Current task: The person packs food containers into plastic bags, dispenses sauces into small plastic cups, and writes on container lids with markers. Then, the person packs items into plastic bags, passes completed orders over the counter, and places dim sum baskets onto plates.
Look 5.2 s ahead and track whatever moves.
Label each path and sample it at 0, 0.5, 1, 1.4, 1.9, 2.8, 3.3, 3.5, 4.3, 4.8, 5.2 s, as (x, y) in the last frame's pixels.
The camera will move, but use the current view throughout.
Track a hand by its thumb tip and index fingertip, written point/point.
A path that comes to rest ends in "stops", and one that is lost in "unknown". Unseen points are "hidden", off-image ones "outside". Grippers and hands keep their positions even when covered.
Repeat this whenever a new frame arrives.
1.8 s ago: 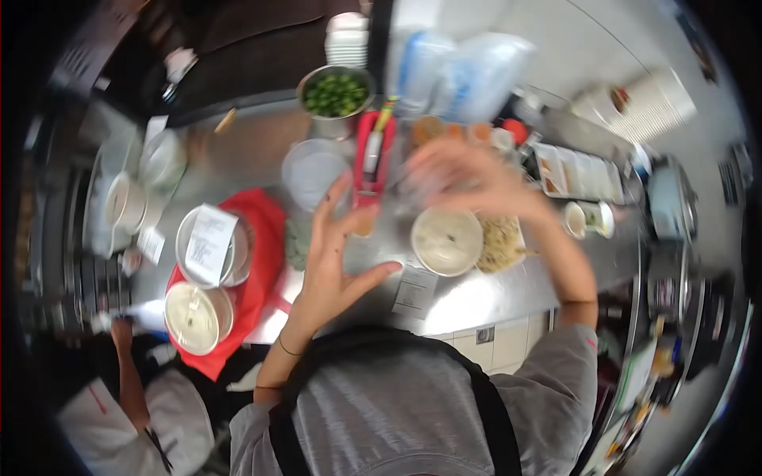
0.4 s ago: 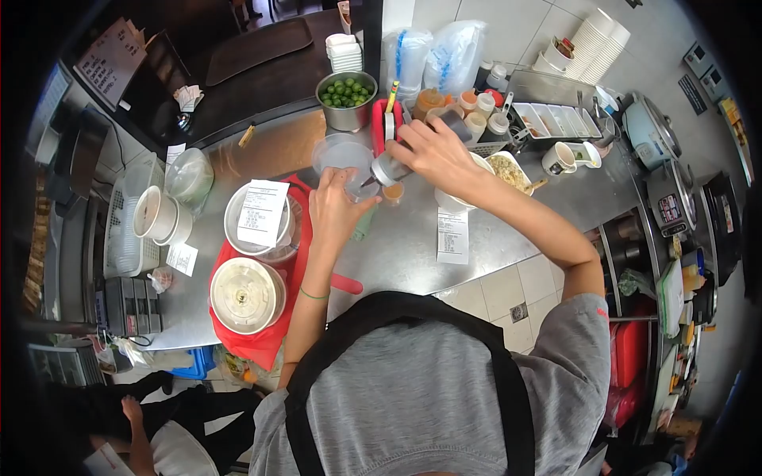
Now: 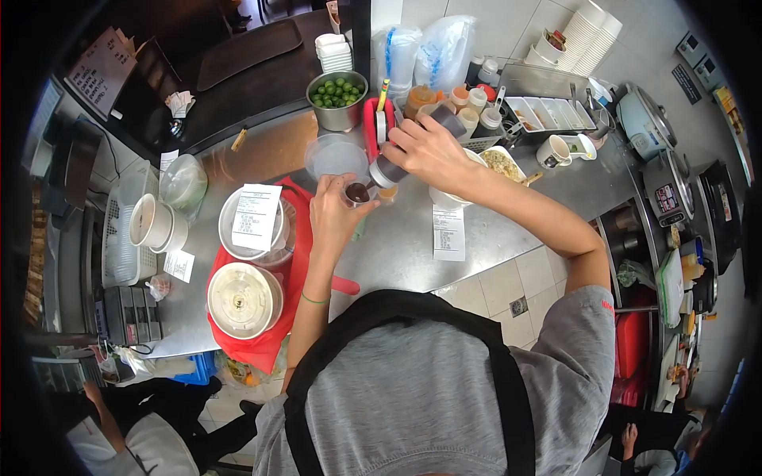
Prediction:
dark sauce squeeze bottle: (412, 149) (426, 165) (471, 73) (475, 100) stops
small plastic cup for dark sauce: (356, 193) (369, 193) (378, 204) (377, 220) (383, 217) (382, 234) (399, 227) stops
small clear plastic bag: hidden hidden hidden hidden hidden hidden hidden hidden hidden (369, 235) (346, 234)
left hand: (372, 205)/(353, 178) (385, 206)/(367, 179) (391, 221)/(374, 188) (382, 237)/(372, 204) (387, 218)/(363, 186) (379, 228)/(380, 228) (394, 222)/(383, 205) (350, 216)/(342, 205) (339, 149)/(350, 132) (352, 222)/(341, 188) (349, 224)/(334, 198)
right hand: (405, 159)/(395, 150) (427, 171)/(414, 157) (464, 86)/(476, 65) (464, 113)/(477, 100) (396, 210)/(389, 219) (387, 231)/(383, 232) (395, 71)/(389, 58) (407, 25)/(411, 22) outside (377, 202)/(360, 180) (361, 211)/(356, 195)

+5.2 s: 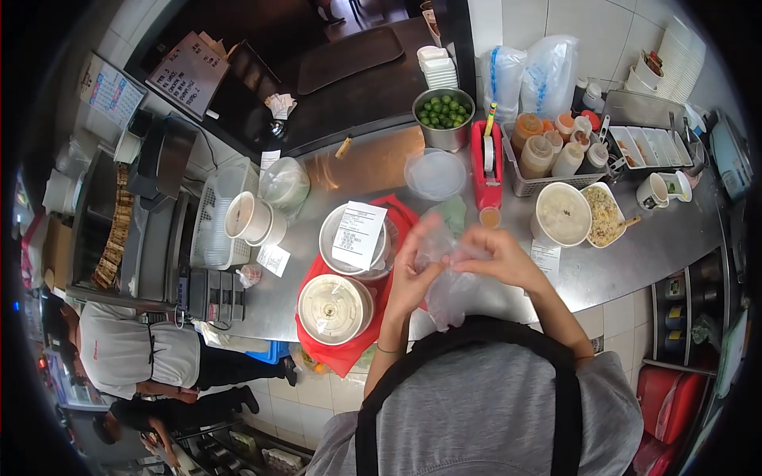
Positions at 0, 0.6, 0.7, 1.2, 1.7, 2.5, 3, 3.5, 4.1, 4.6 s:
small plastic cup for dark sauce: (496, 261) (496, 261) (496, 261) (496, 261) (490, 249) (479, 267) hidden hidden hidden hidden
small clear plastic bag: (445, 274) (456, 294) (448, 301) (469, 315) (467, 286) (469, 274) (475, 271) (467, 272) (489, 270) (457, 276)
left hand: (449, 263)/(438, 234) (408, 285)/(439, 275) (400, 284)/(431, 273) (440, 322)/(435, 326) (449, 288)/(448, 271) (459, 293)/(459, 259) (475, 289)/(469, 267) (481, 288)/(475, 269) (490, 290)/(485, 264) (489, 287)/(486, 275)
right hand: (463, 254)/(460, 238) (480, 281)/(466, 289) (487, 310)/(473, 316) (491, 313)/(494, 314) (498, 244)/(501, 242) (480, 279)/(480, 265) (480, 250)/(472, 241) (469, 286)/(474, 277) (478, 281)/(467, 257) (456, 276)/(449, 272)

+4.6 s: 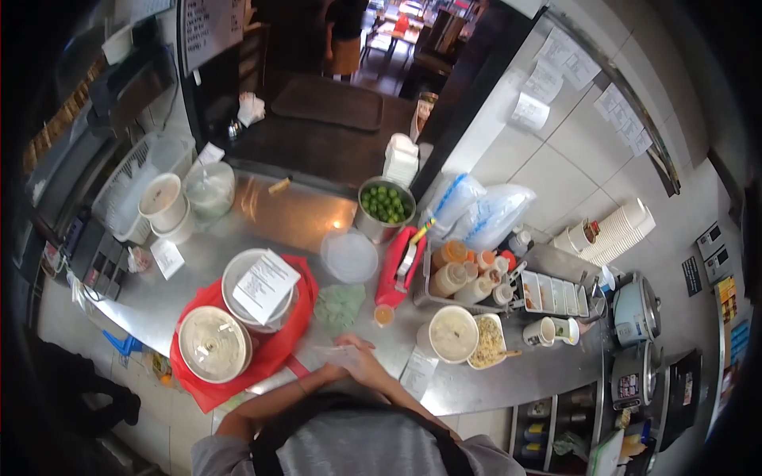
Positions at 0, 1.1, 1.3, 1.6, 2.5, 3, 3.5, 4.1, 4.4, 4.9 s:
small plastic cup for dark sauce: hidden hidden (369, 350) hidden hidden (335, 369) (312, 368) (282, 365) (263, 344) (266, 341)
small clear plastic bag: (339, 357) (362, 355) (360, 354) (373, 364) (378, 328) (337, 362) (313, 362) (281, 362) (263, 343) (266, 341)
left hand: (363, 374)/(364, 363) (348, 355)/(347, 351) (360, 358)/(358, 353) (372, 393)/(375, 386) (358, 346)/(361, 340) (333, 352)/(341, 348) (323, 392)/(325, 376) (286, 384)/(284, 374) (294, 396)/(288, 381) (259, 301)/(246, 264)
right hand: (342, 359)/(336, 352) (379, 371)/(381, 362) (364, 388)/(352, 390) (386, 368)/(388, 364) (359, 352)/(374, 344) (344, 367)/(339, 356) (328, 395)/(322, 388) (293, 369)/(291, 365) (272, 350)/(267, 346) (394, 297)/(401, 288)

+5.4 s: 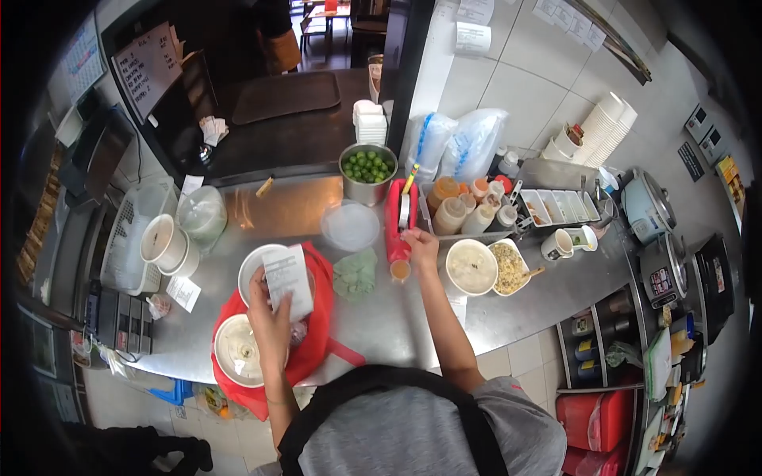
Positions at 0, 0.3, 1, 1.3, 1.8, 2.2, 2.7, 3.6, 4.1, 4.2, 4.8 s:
small plastic cup for dark sauce: (298, 331) (298, 331) (298, 331) (298, 331) (298, 331) (298, 331) (288, 288) hidden hidden hidden hidden
small clear plastic bag: (298, 331) (298, 331) (298, 331) (298, 331) (298, 331) (298, 331) (288, 289) (302, 221) stops
printed order receipt: (288, 282) (300, 286) (295, 283) (286, 283) (281, 288) (280, 292) (271, 246) (283, 175) stops
red bag with lidded food tubs: (272, 330) (272, 330) (272, 330) (272, 330) (272, 330) (272, 330) (268, 284) (282, 225) stops
left hand: (289, 297)/(266, 266) (303, 304)/(288, 271) (294, 297)/(285, 275) (280, 299)/(268, 278) (277, 299)/(264, 285) (209, 365)/(195, 356) (214, 314)/(226, 296) (354, 306)/(334, 280) (456, 277)/(450, 258) (460, 275)/(453, 255) (410, 285)/(407, 271)
right hand: (406, 233)/(406, 231) (406, 243)/(406, 241) (311, 247)/(308, 240) (266, 260)/(264, 255) (259, 263)/(258, 246) (304, 238)/(296, 242) (291, 214)/(281, 218) (488, 315)/(479, 312) (513, 290)/(521, 285) (517, 292)/(525, 288) (554, 235)/(550, 240)

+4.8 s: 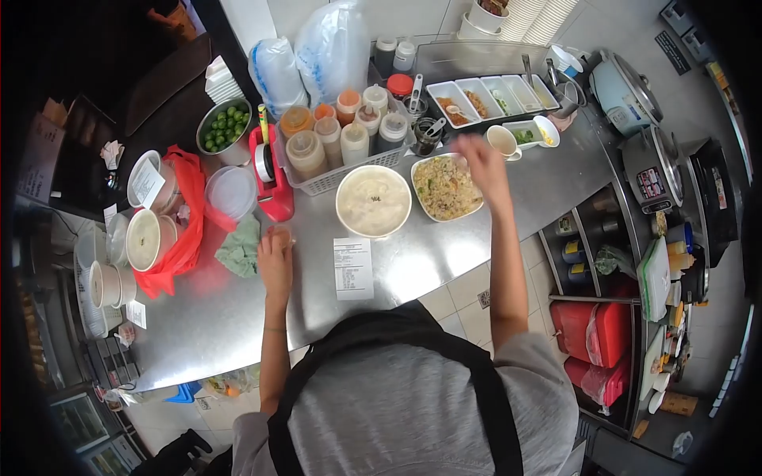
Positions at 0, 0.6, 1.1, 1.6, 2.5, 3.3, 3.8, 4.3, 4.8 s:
small plastic cup for red-orange sauce: hidden hidden hidden hidden hidden hidden hidden (284, 284) (268, 280)
empty clear plastic sauce cup: hidden hidden hidden hidden hidden hidden hidden (305, 276) (290, 271)
left hand: (288, 247)/(279, 234) (273, 264)/(255, 255) (274, 260)/(257, 252) (275, 260)/(258, 253) (280, 259)/(262, 250) (280, 260)/(263, 251) (283, 251)/(245, 228) (280, 297)/(274, 282) (260, 289)/(256, 287)
right hand: (459, 143)/(457, 151) (413, 42)/(417, 39) (412, 53)/(415, 49) (386, 52)/(386, 44) (364, 206)/(360, 188) (362, 204)/(354, 184) (322, 159)/(308, 140) (289, 289)/(293, 282) (273, 287)/(283, 279)

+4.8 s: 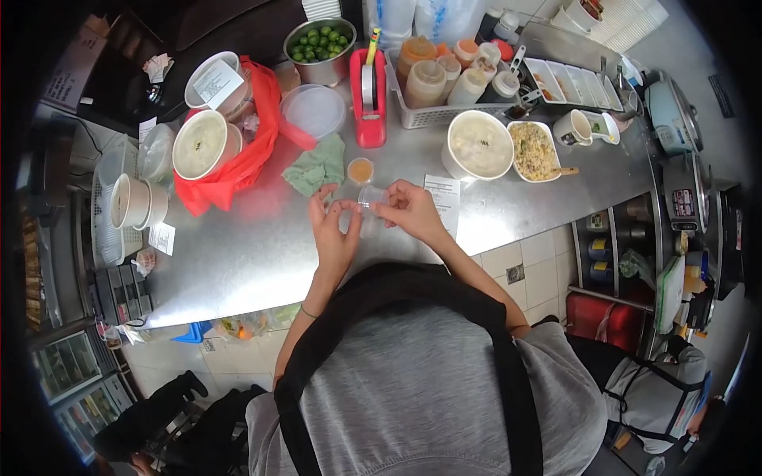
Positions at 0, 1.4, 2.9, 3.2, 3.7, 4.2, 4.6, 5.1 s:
small plastic cup for red-orange sauce: (370, 200) (238, 142) (332, 201) (335, 223) (353, 220) (365, 237) (367, 232) (363, 231)
empty clear plastic sauce cup: (379, 199) (417, 149) stops
orange sauce squeeze bottle: (416, 56) (310, 62) (391, 9) (402, 33) (417, 55) stops
left hand: (358, 209)/(353, 206) (262, 157)/(227, 130) (344, 215)/(325, 182) (348, 239)/(328, 206) (360, 238)/(348, 202) (320, 226)/(338, 224) (341, 230)/(361, 223) (359, 226)/(362, 224)
right hand: (375, 209)/(386, 202) (319, 80)/(282, 43) (384, 35)/outside (396, 46)/(403, 11) (359, 163)/(371, 180) (382, 226)/(373, 237) (379, 224)/(371, 228) (369, 230)/(364, 226)

